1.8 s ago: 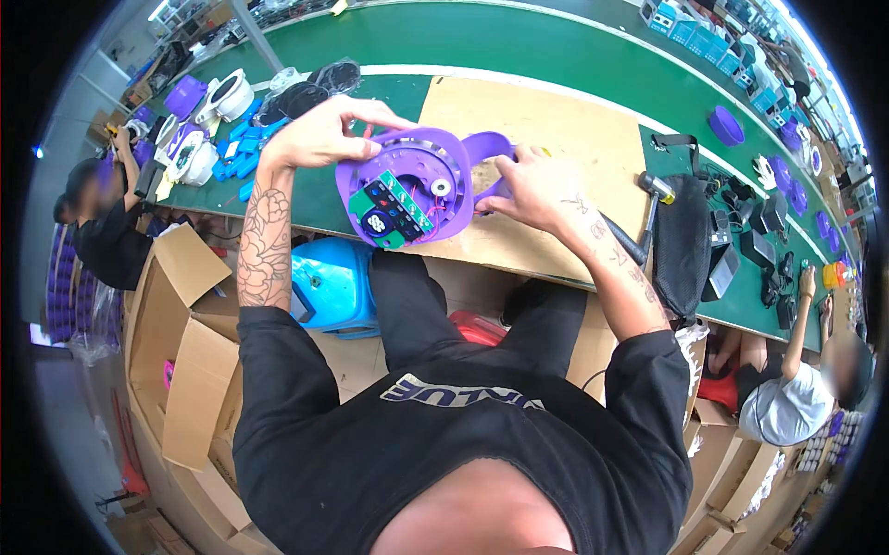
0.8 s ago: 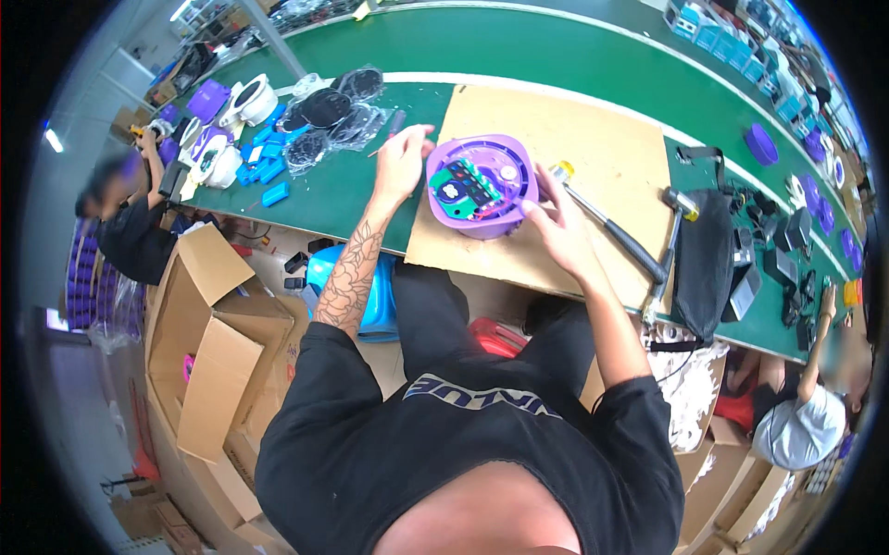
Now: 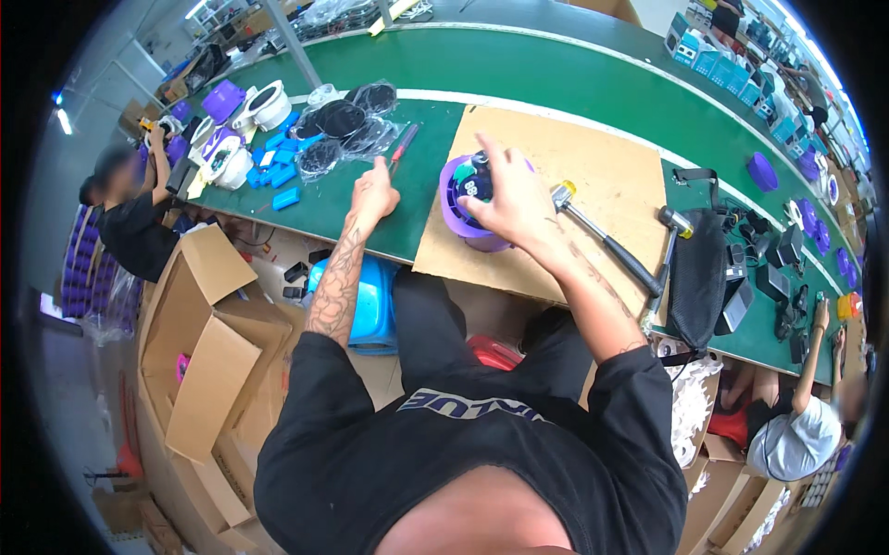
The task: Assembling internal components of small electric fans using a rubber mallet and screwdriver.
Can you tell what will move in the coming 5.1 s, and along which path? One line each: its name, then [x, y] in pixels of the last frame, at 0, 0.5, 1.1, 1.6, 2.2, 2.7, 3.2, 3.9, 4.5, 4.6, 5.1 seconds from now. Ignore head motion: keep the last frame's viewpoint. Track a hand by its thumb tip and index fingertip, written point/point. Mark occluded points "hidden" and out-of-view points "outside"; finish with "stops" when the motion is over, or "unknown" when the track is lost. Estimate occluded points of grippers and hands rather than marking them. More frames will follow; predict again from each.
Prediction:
purple fan housing with wired circuit board: [465, 198] [465, 198] [465, 198] [465, 198] [465, 198] [465, 198] [465, 198] [465, 198] [486, 191] [491, 187] [521, 155]
L-shaped hex key: [399, 135] [461, 142] [456, 151] [433, 164] stops
red and gray screwdriver: [404, 146] [404, 146] [404, 146] [402, 130] [441, 120] [488, 144] [491, 151] [481, 149] [419, 198] [415, 181] [422, 190]
yellow-tipped rubber mallet: [604, 239] [604, 239] [604, 239] [590, 225] [615, 231] [671, 234] [527, 116] [648, 152] [623, 257] stops
left hand: [389, 186]/[384, 162] [472, 148]/[478, 144] [465, 160]/[471, 152] [409, 147]/[403, 141] [438, 121]/[435, 95] [491, 158]/[491, 138] [501, 168]/[504, 150] [487, 156]/[492, 141] [428, 168]/[433, 164] [436, 175]/[449, 171] [465, 179]/[471, 136]
right hand: [472, 195]/[491, 138] [580, 189]/[588, 184] [616, 224]/[626, 215] [614, 242]/[623, 241] [614, 250]/[624, 251] [656, 247]/[658, 250] [614, 191]/[615, 160] [662, 204]/[674, 173] [488, 244]/[501, 203] [469, 240]/[483, 207] [514, 203]/[539, 180]

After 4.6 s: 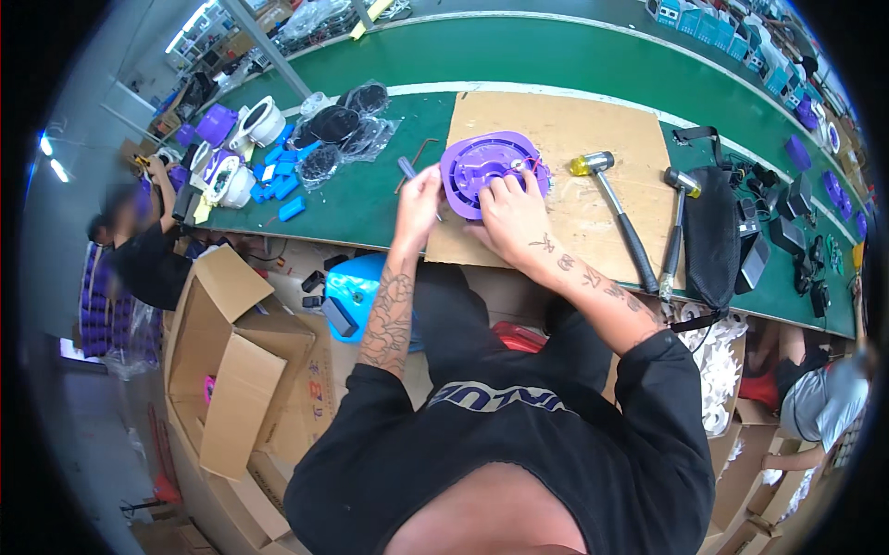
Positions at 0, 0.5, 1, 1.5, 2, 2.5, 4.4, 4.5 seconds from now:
purple fan housing with wired circuit board: [489, 171] [514, 133] [527, 128] [535, 137] [528, 160] [546, 153] [544, 167] [544, 167]
red and gray screwdriver: [413, 176] [419, 182] [419, 182] [419, 182] [413, 177] [411, 176] [524, 112] [522, 112]
yellow-tipped rubber mallet: [621, 216] [621, 216] [621, 216] [621, 216] [621, 216] [621, 216] [640, 174] [640, 173]
white fan impeller: hidden [476, 171] [487, 153] [491, 154] [503, 206] [519, 197] hidden hidden
left hand: [433, 166]/[445, 161] [460, 165]/[460, 123] [504, 163]/[472, 111] [511, 174]/[469, 118] [431, 165]/[407, 152] [413, 162]/[400, 147] [536, 119]/[515, 81] [534, 116]/[513, 80]
right hand: [474, 226]/[483, 191] [512, 181]/[534, 155] [531, 170]/[543, 147] [537, 169]/[543, 158] [522, 207]/[532, 181] [542, 197]/[547, 168] [647, 205]/[640, 204] [648, 205]/[640, 204]

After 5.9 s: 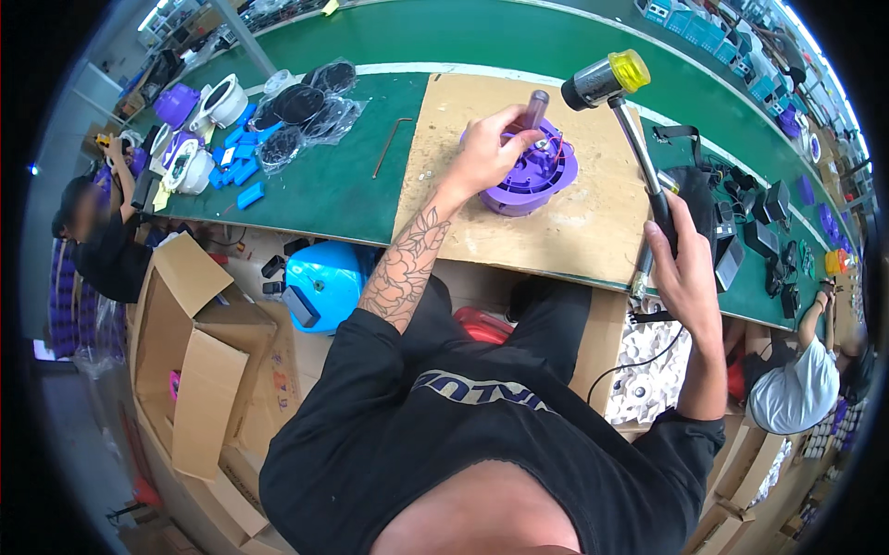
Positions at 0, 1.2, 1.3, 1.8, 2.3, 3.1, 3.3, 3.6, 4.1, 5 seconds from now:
purple fan housing with wired circuit board: [529, 165] [529, 165] [529, 165] [529, 165] [522, 150] [572, 132] [604, 120] [530, 145] [531, 142] [577, 23]
purple plastic ring: [515, 210] [515, 210] [515, 210] [515, 210] [515, 210] [515, 210] [515, 210] [515, 210] [518, 186] [575, 46]
red and gray screwdriver: [533, 118] [535, 122] [529, 121] [483, 84] [444, 110] [398, 144] stops
yellow-tipped rubber mallet: [647, 171] [697, 99] [617, 144] [675, 151] [628, 196] stops
white fan impeller: hidden hidden hidden hidden hidden [524, 141] [460, 137] [413, 145] [413, 138] [426, 75]
left hand: [538, 137]/[537, 119] [538, 137]/[535, 122] [535, 136]/[533, 122] [492, 83]/[491, 70] [408, 128]/[399, 115] [543, 174]/[504, 95] [450, 135]/[431, 92] [362, 142]/[412, 105] [352, 137]/[411, 108] [385, 56]/[432, 62]
right hand: [651, 226]/[655, 198] [690, 170]/[699, 102] [644, 201]/[636, 145] [675, 201]/[686, 155] [503, 198]/[522, 159] [587, 148]/[585, 139] [614, 139]/[611, 131] [521, 194]/[523, 172] [539, 204]/[532, 173] [591, 119]/[592, 84]

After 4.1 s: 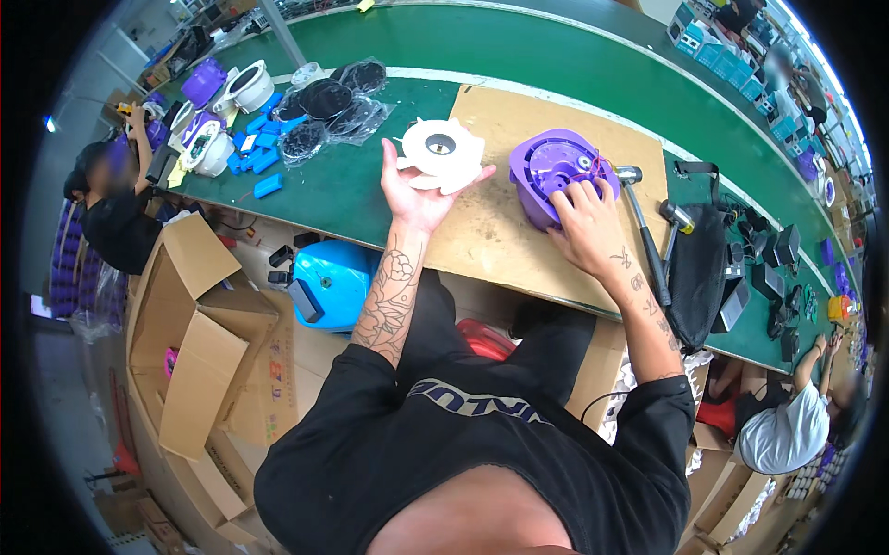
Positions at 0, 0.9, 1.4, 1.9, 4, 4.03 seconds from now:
purple fan housing with wired circuit board: [560, 172] [617, 55] stops
purple plastic ring: [543, 216] [612, 77] stops
white fan impeller: [442, 153] [461, 88] [527, 55] [564, 65] stops
left hand: [380, 143]/[442, 120] [421, 63]/[466, 75] [533, 37]/[499, 36] [376, 307]/[386, 325] [440, 278]/[403, 254] [440, 278]/[404, 254]
right hand: [558, 231]/[555, 200] [616, 150]/[622, 115] [625, 257]/[640, 231] [646, 249]/[653, 237] [644, 236]/[656, 224] [644, 237]/[656, 224]

